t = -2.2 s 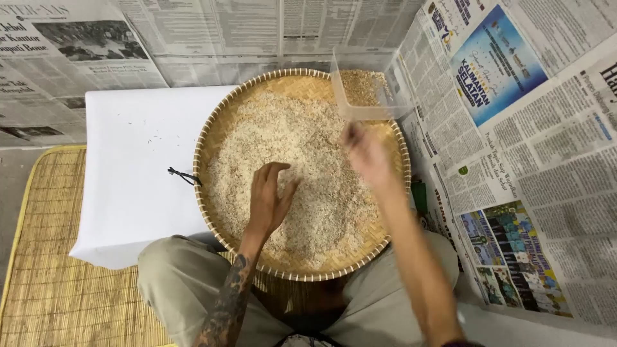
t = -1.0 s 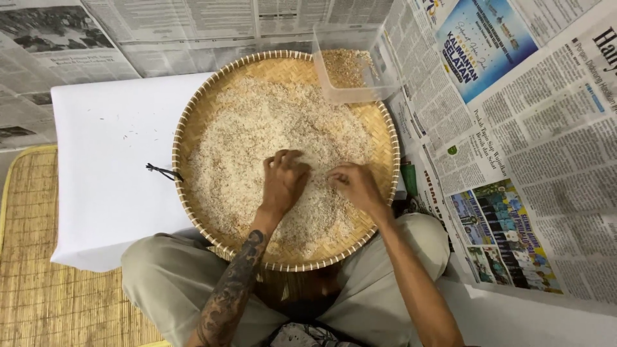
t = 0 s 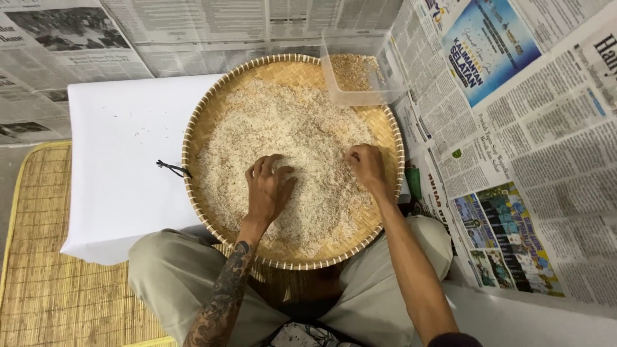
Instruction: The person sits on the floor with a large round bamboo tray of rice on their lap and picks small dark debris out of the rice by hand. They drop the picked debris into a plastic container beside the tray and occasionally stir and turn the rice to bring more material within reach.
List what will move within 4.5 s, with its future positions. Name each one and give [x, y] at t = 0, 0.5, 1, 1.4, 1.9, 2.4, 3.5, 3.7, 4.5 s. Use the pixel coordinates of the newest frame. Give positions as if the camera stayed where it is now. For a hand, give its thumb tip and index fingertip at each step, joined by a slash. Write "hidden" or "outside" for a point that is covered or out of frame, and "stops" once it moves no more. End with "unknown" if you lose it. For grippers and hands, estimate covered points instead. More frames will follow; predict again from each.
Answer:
left hand: [296, 180]/[294, 172] [308, 172]/[307, 161] [307, 157]/[291, 137] [352, 177]/[347, 149] [334, 168]/[334, 147] [291, 173]/[286, 157] [280, 178]/[279, 154] [261, 168]/[262, 148] [251, 168]/[243, 151]
right hand: [349, 161]/[347, 161] [351, 154]/[348, 147] [342, 161]/[339, 158] [345, 157]/[344, 150] [346, 170]/[347, 159] [328, 143]/[333, 130] [291, 175]/[292, 149] [274, 189]/[276, 158] [291, 149]/[285, 135]

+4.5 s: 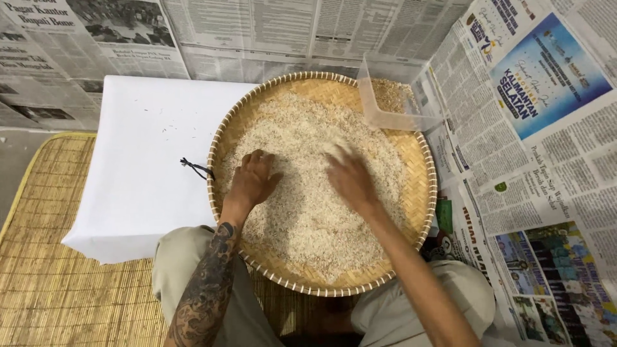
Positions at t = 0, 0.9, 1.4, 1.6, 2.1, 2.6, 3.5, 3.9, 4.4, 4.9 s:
left hand: [279, 178]/[273, 159] [265, 169]/[257, 155] [272, 173]/[262, 159] [272, 174]/[264, 161] [263, 170]/[258, 160] [282, 164]/[267, 147] [324, 198]/[327, 172] [287, 165]/[284, 153] stops
right hand: [325, 164]/[320, 149] [289, 194]/[262, 150] [344, 164]/[342, 145] [345, 178]/[350, 159] [255, 220]/[254, 182] [314, 157]/[319, 138] [361, 172]/[370, 153] [288, 179]/[283, 152] [368, 166]/[368, 162] [370, 153]/[371, 151]

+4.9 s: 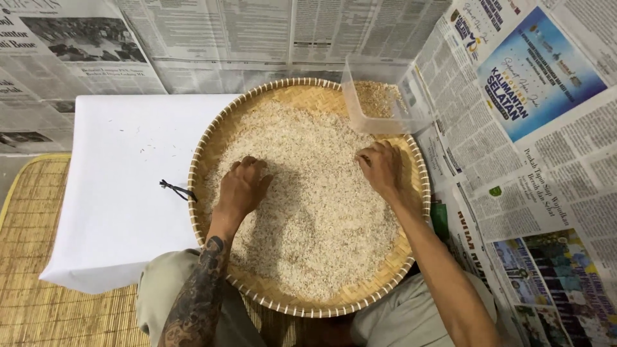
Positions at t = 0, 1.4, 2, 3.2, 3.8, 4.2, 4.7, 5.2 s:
left hand: [268, 179]/[265, 167] [316, 185]/[319, 183] [318, 185]/[319, 183] [266, 178]/[270, 175] [273, 176]/[277, 173] [298, 175]/[303, 169] [326, 190]/[335, 181] [299, 172]/[298, 159]
right hand: [358, 158]/[358, 156] [334, 188]/[330, 182] [328, 189]/[324, 186] [350, 175]/[347, 169] [341, 172]/[339, 171] [347, 169]/[345, 169] [333, 178]/[323, 185] [367, 101]/[357, 116]

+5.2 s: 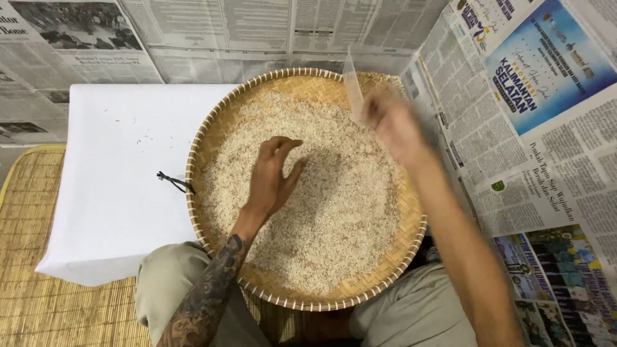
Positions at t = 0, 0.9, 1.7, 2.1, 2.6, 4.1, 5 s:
left hand: [303, 159]/[302, 145] [277, 169]/[272, 158] [274, 166]/[270, 156] [273, 166]/[272, 163] [277, 167]/[279, 164] [332, 196]/[326, 192] [317, 199]/[316, 198]
right hand: [375, 85]/[364, 101] [327, 169]/[321, 164] [356, 161]/[351, 151] [338, 175]/[334, 172] [337, 160]/[337, 159] [373, 194]/[373, 193] [375, 199]/[375, 201]

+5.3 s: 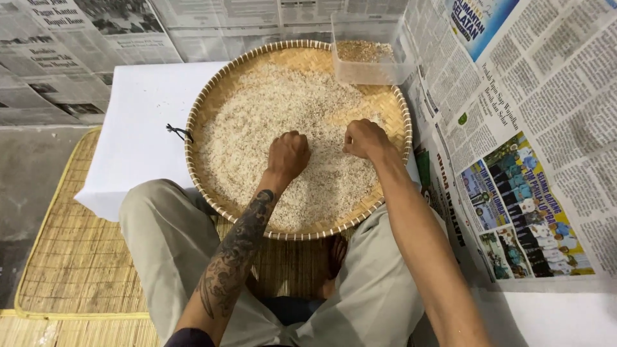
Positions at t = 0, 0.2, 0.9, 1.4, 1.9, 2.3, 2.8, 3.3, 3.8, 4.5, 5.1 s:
left hand: [302, 150]/[302, 151] [305, 151]/[303, 148] [293, 124]/[294, 115] [295, 129]/[296, 127] [315, 117]/[319, 113] [309, 110]/[311, 113] [277, 112]/[276, 111] [292, 94]/[294, 92] [297, 96]/[299, 96] [302, 101]/[304, 104] [302, 106]/[305, 102]
right hand: [348, 146]/[350, 149] [348, 147]/[349, 150] [345, 122]/[344, 123] [337, 112]/[332, 110] [328, 98]/[328, 94] [330, 111]/[328, 105] [317, 109]/[314, 106] [312, 99]/[308, 97] [319, 100]/[314, 102] [316, 99]/[308, 113] [319, 94]/[306, 106]

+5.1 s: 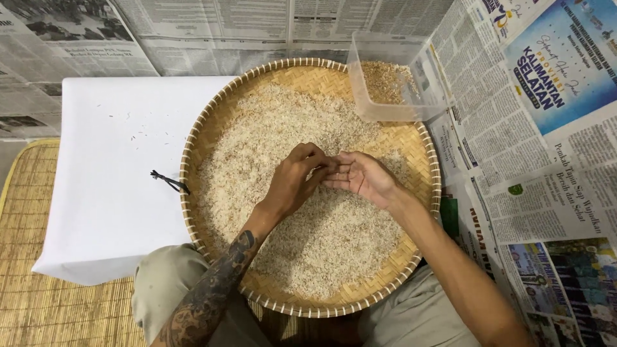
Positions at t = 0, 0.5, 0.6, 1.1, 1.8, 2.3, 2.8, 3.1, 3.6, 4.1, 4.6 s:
left hand: [327, 171]/[330, 166] [327, 167]/[329, 164] [328, 168]/[330, 165] [329, 173]/[324, 169] [325, 167]/[318, 169] [314, 160]/[313, 162] [316, 168]/[317, 167] [321, 174]/[318, 172] [298, 159]/[292, 154] [311, 177]/[309, 162] [271, 156]/[265, 142]
right hand: [343, 152]/[326, 162] [344, 141]/[323, 148] [345, 140]/[323, 149] [335, 150]/[318, 158] [330, 153]/[318, 159] [325, 149]/[311, 158] [342, 134]/[316, 154] [345, 135]/[318, 153] [357, 119]/[344, 126] [336, 156]/[327, 136] [295, 190]/[283, 162]

